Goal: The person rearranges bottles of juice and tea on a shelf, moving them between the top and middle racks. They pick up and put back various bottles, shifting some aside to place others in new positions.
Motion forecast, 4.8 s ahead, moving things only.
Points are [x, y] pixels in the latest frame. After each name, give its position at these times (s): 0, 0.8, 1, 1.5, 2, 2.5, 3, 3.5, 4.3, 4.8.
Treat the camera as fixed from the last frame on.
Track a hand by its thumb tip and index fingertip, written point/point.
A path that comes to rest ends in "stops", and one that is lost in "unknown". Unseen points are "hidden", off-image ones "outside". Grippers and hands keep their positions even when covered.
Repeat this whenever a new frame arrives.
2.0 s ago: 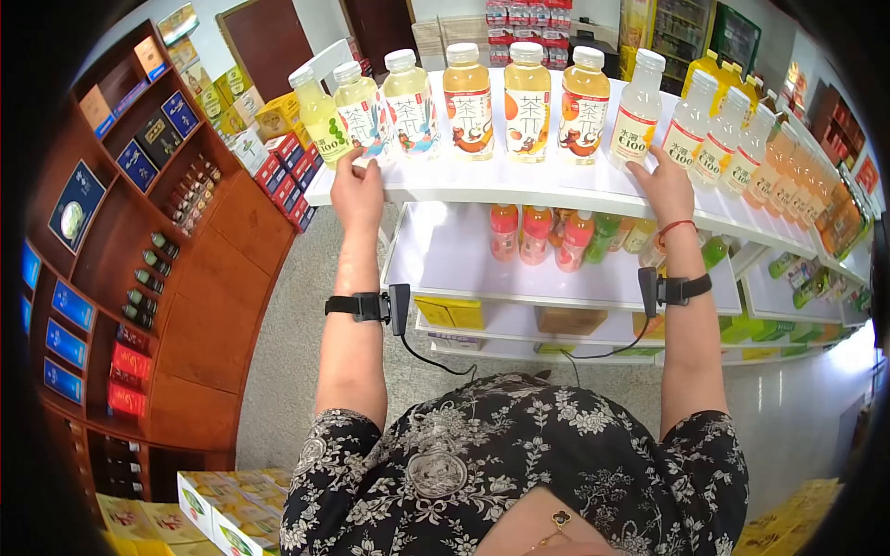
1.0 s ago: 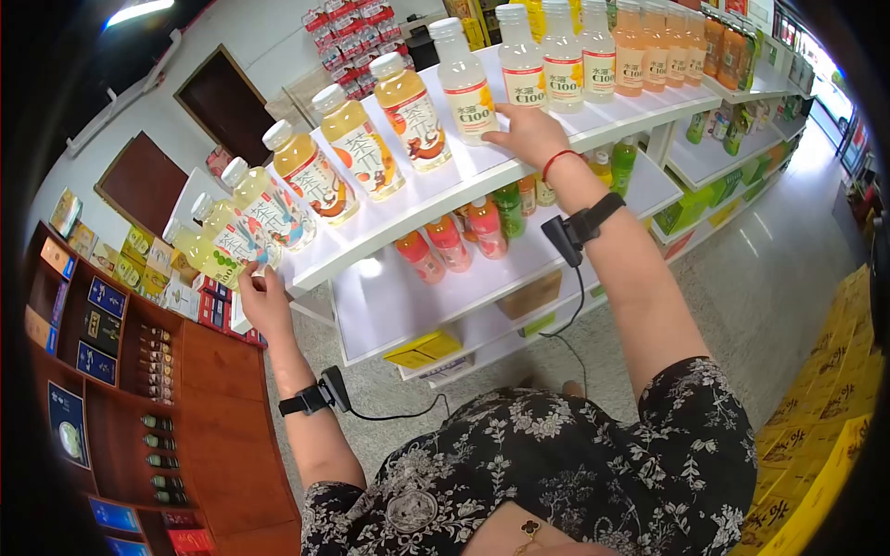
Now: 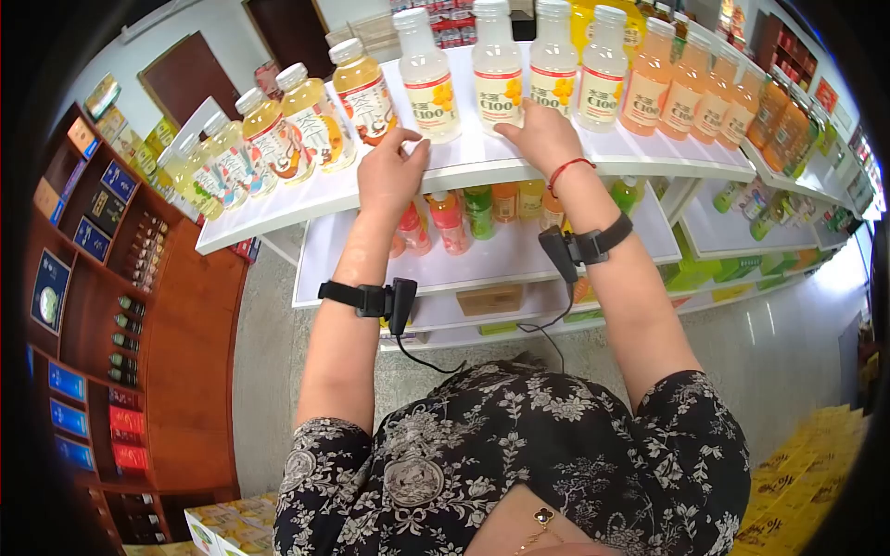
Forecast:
left hand: [425, 146]/[417, 140] [440, 143]/[437, 109] [455, 140]/[458, 107] [459, 140]/[458, 112] [421, 143]/[406, 131] [416, 148]/[410, 140] [415, 149]/[410, 141] [414, 149]/[408, 138] [418, 149]/[408, 135] [422, 148]/[409, 135]
right hand: [500, 128]/[523, 119] [500, 124]/[523, 112] [500, 126]/[522, 111] [502, 124]/[525, 105] [438, 135]/[458, 118] [436, 135]/[453, 116] [436, 135]/[453, 115] [473, 116]/[493, 98] [491, 124]/[511, 115] [490, 124]/[511, 112]

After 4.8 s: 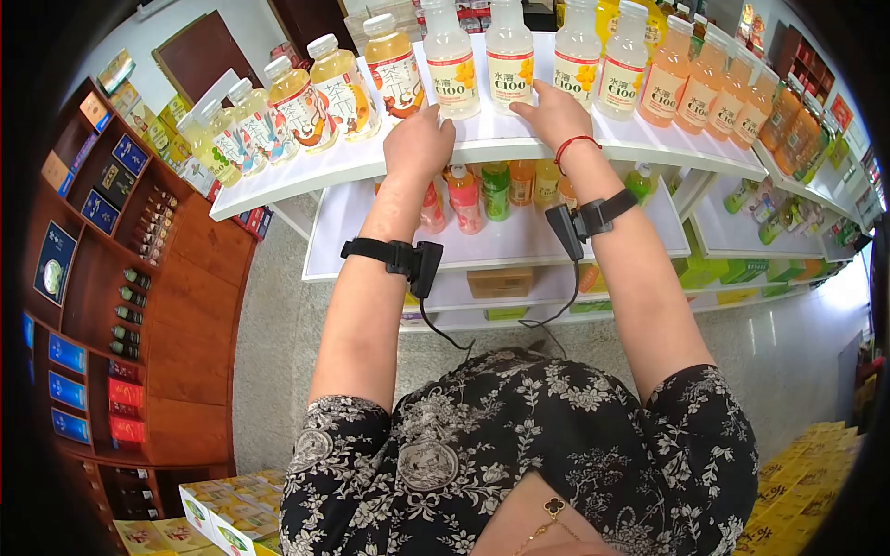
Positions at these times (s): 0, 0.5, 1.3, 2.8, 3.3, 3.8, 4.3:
right hand: [515, 105]/[535, 95] [546, 93]/[565, 88] [571, 104]/[592, 103] [569, 103]/[589, 106] [616, 101]/[631, 93] [622, 111]/[636, 111] [620, 110]/[634, 110]

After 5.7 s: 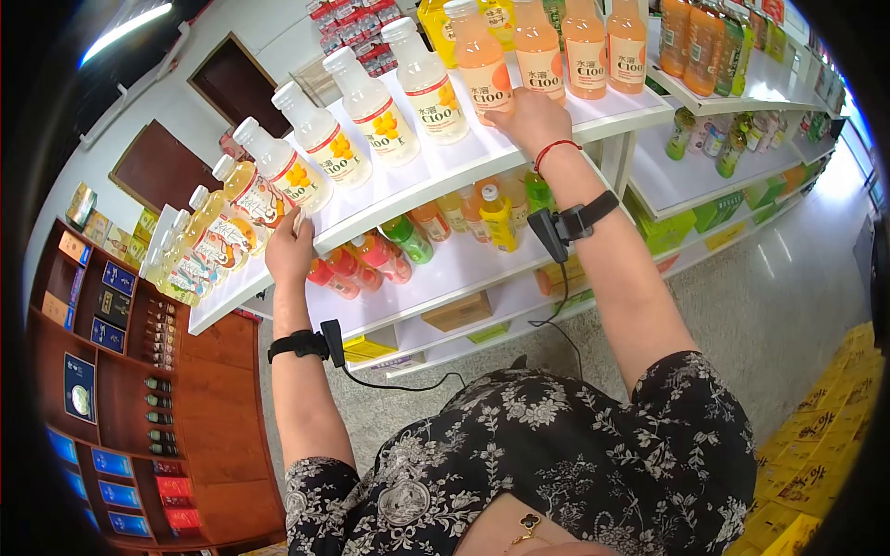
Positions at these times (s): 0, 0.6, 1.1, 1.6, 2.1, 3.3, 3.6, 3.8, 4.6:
left hand: [306, 223]/[297, 211] [306, 221]/[297, 209] [305, 225]/[298, 211] [302, 231]/[297, 220] [266, 302]/[258, 289] [310, 285]/[295, 275] [318, 261]/[310, 254] [322, 261]/[315, 255] [323, 260]/[319, 251]
right hand: [490, 116]/[516, 109] [488, 118]/[515, 111] [485, 121]/[512, 110] [484, 119]/[513, 98] [512, 113]/[520, 104] [521, 132]/[526, 137] [524, 133]/[529, 139] [526, 133]/[531, 138] [498, 144]/[505, 143]

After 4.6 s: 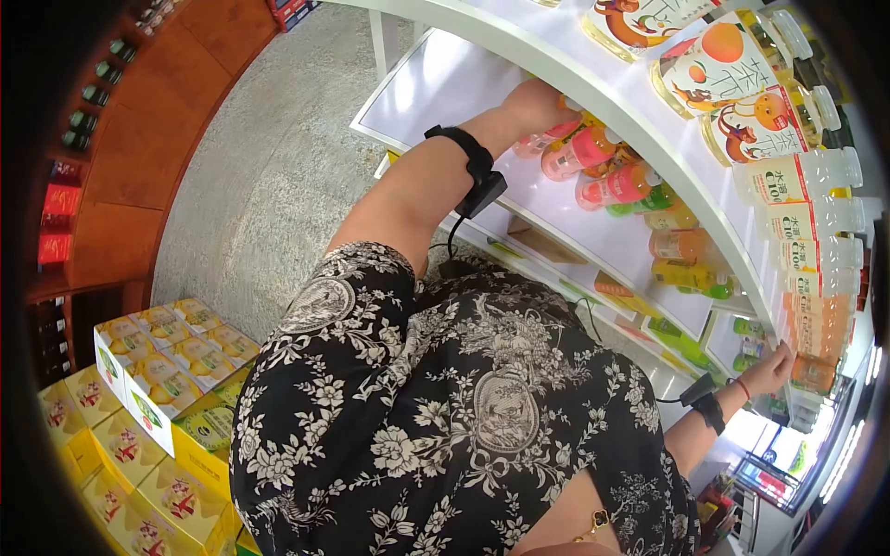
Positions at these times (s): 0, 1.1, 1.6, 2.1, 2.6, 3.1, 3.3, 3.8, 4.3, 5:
pink-label juice bottle: [545, 131] [401, 70] [398, 59] [392, 61] stops
pink-label juice bottle: [578, 152] [576, 154] [578, 156] [578, 155] [578, 155] [573, 155] [572, 154] [575, 155] [574, 153] [453, 97]
left hand: [575, 119]/[569, 96] [427, 36]/[425, 6] [418, 27]/[410, 10] [405, 31]/[402, 15] [403, 40]/[393, 27] [401, 40]/[391, 25] [398, 35]/[388, 28] [399, 37]/[389, 28] [398, 39]/[383, 28] [385, 75]/[378, 39]
right hand: [784, 346]/[782, 343] [591, 120]/[614, 114] [597, 130]/[614, 124] [596, 130]/[613, 125] [597, 131]/[614, 122] [594, 128]/[611, 118] [594, 122]/[605, 118] [593, 128]/[609, 117] [591, 123]/[605, 121] [451, 64]/[467, 53]

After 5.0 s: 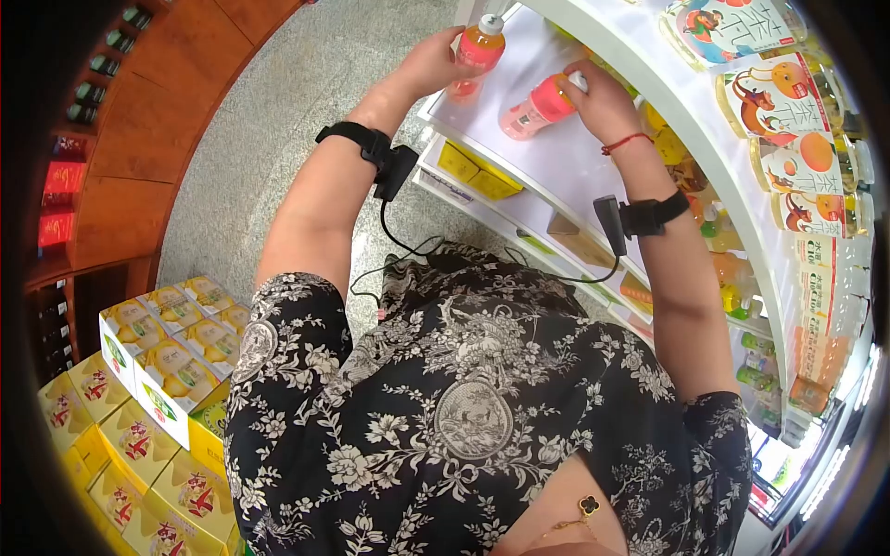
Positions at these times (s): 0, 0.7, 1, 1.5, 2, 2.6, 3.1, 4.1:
pink-label juice bottle: [540, 107] [530, 99] [535, 100] [532, 94] [519, 90] [517, 89] [522, 89] [507, 83]
left hand: [480, 74]/[471, 32] [475, 87]/[459, 58] [479, 86]/[465, 63] [476, 90]/[460, 62] [478, 90]/[459, 63] [467, 97]/[452, 63] [465, 103]/[445, 69] [500, 140]/[478, 99]
right hand: [559, 80]/[572, 70] [536, 72]/[541, 60] [539, 73]/[545, 61] [535, 65]/[549, 59] [524, 60]/[536, 51] [522, 60]/[533, 50] [520, 63]/[536, 48] [697, 211]/[709, 199]

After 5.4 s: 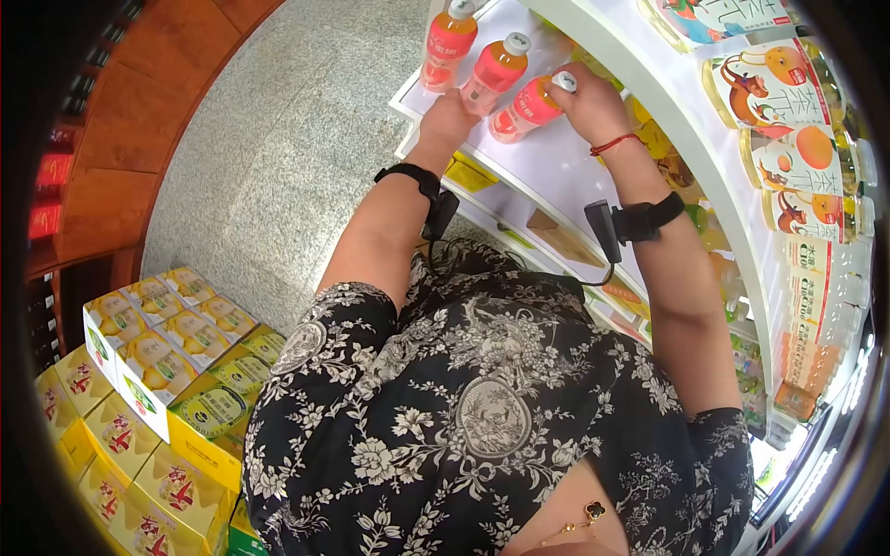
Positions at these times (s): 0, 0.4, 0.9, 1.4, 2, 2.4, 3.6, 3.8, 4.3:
left hand: [479, 116]/[460, 100] [479, 116]/[460, 99] [479, 115]/[458, 97] [481, 115]/[460, 99] [481, 113]/[453, 86] [480, 127]/[450, 100] [547, 192]/[523, 158] [548, 195]/[526, 161] [547, 197]/[524, 165]
right hand: [544, 84]/[560, 75] [547, 84]/[561, 74] [548, 84]/[562, 70] [545, 83]/[560, 71] [621, 157]/[630, 137] [714, 216]/[726, 203] [719, 218]/[731, 206] [713, 228]/[724, 212] [699, 221]/[708, 208]

